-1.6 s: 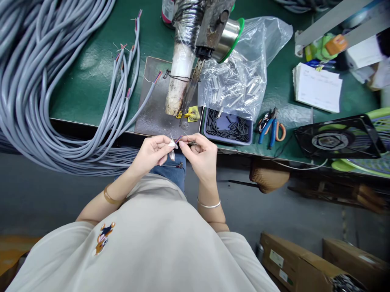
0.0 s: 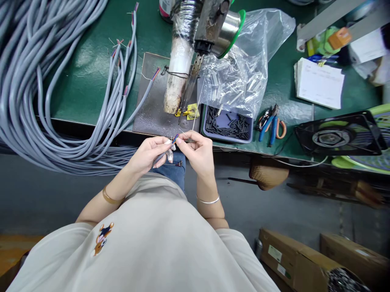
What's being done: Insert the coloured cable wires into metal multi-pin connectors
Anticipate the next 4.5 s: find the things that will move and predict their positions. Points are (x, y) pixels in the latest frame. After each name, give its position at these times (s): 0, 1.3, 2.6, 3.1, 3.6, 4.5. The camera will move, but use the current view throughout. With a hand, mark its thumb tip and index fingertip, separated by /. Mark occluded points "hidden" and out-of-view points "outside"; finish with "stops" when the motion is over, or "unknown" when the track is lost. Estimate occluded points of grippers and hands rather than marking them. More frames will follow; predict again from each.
left hand: (177, 144)/(171, 151) (177, 147)/(172, 155) (180, 151)/(175, 154) (177, 149)/(175, 148) (178, 146)/(174, 145) (178, 150)/(172, 151)
right hand: (175, 139)/(175, 142) (174, 144)/(177, 146) (177, 147)/(179, 148) (176, 144)/(178, 148) (176, 142)/(177, 147) (174, 145)/(177, 149)

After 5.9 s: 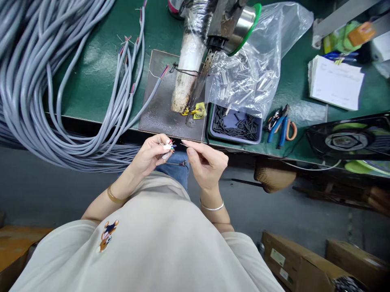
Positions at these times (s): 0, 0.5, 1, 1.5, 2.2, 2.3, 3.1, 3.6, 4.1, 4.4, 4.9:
grey cable with coloured wire ends: (169, 147) (174, 151) (174, 147) (169, 146) (152, 154) (162, 142) (169, 140) (159, 153) (160, 150) (171, 142) (169, 144)
thin solder wire: hidden (202, 136) (205, 137) (204, 136) (203, 135) (205, 134) (204, 137) (203, 140) (204, 138) (201, 126) (202, 126)
left hand: (174, 148)/(168, 148) (184, 156)/(175, 156) (179, 147)/(172, 149) (173, 148)/(167, 151) (157, 153)/(152, 156) (165, 144)/(159, 147) (176, 138)/(168, 142) (163, 153)/(157, 155) (163, 150)/(159, 152) (177, 142)/(168, 143) (176, 140)/(171, 144)
right hand: (189, 148)/(180, 142) (180, 153)/(172, 147) (188, 149)/(178, 142) (197, 148)/(192, 138) (188, 150)/(186, 151) (192, 148)/(188, 148) (182, 146)/(175, 138) (191, 158)/(184, 150) (187, 154)/(182, 150) (178, 143)/(176, 143) (178, 142)/(177, 147)

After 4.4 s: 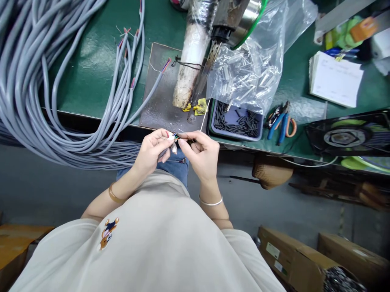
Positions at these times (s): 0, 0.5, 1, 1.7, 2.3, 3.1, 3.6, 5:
grey cable with coloured wire ends: (172, 139) (171, 140) (174, 138) (170, 139) (177, 143) (166, 136) (167, 135) (179, 131)
metal multi-pin connector: hidden hidden hidden hidden hidden (235, 112) (236, 111) (192, 124)
thin solder wire: (203, 122) (204, 122) (203, 120) (203, 124) (229, 128) hidden hidden hidden
left hand: (178, 138)/(169, 140) (177, 137)/(172, 140) (180, 137)/(171, 140) (177, 138)/(172, 140) (182, 144)/(175, 147) (173, 138)/(166, 139) (172, 137)/(165, 139) (186, 132)/(179, 133)
right hand: (180, 140)/(177, 139) (180, 138)/(178, 143) (183, 137)/(181, 144) (189, 136)/(181, 137) (217, 147)/(222, 152) (244, 113)/(241, 116) (236, 112)/(234, 114) (197, 135)/(195, 136)

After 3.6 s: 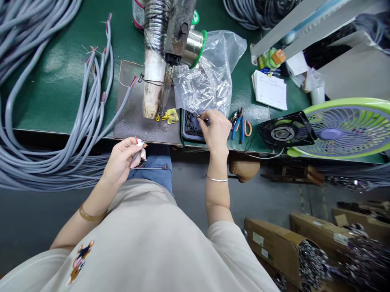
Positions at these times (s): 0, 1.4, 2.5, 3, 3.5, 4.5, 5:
grey cable with coloured wire ends: (141, 144) (152, 140) (153, 133) (154, 132) (153, 133) (155, 138) (154, 133)
metal multi-pin connector: (202, 118) (164, 133) (163, 130) (163, 130) (162, 130) (161, 134) (160, 129)
left hand: (145, 146)/(140, 148) (158, 140)/(152, 142) (160, 133)/(152, 136) (159, 133)/(152, 136) (158, 132)/(153, 136) (160, 139)/(154, 141) (157, 135)/(154, 137)
right hand: (203, 120)/(201, 122) (169, 142)/(167, 143) (168, 138)/(169, 143) (169, 140)/(167, 144) (168, 139)/(167, 144) (168, 137)/(169, 141) (166, 137)/(165, 142)

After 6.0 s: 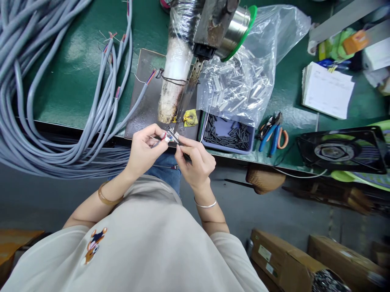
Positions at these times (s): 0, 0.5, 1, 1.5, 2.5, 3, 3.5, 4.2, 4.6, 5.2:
right hand: (178, 146)/(176, 152) (178, 144)/(178, 149) (177, 142)/(174, 145) (216, 155)/(222, 148) (178, 148)/(177, 154) (179, 145)/(178, 151) stops

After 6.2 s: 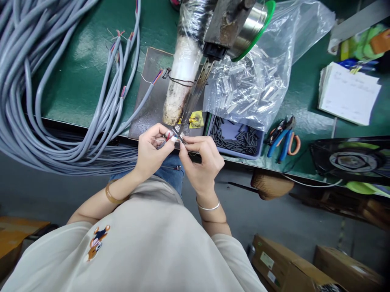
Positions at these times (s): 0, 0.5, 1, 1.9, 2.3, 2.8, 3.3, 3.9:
grey cable with coloured wire ends: (171, 138) (171, 138) (170, 138) (171, 140) (171, 147) (166, 155) (166, 159) (166, 150)
metal multi-pin connector: (178, 135) (178, 134) (178, 135) (178, 136) (181, 138) (178, 153) (170, 154) (172, 143)
left hand: (178, 140)/(171, 140) (176, 138)/(172, 140) (176, 139)/(171, 140) (177, 140)/(171, 142) (180, 150)/(173, 146) (173, 159)/(166, 151) (171, 161)/(168, 159) (169, 150)/(168, 151)
right hand: (182, 145)/(183, 152) (181, 141)/(182, 148) (180, 144)/(180, 150) (180, 146)/(180, 152) (185, 150)/(183, 155) (199, 166)/(197, 160) (180, 161)/(178, 163) (180, 153)/(179, 157)

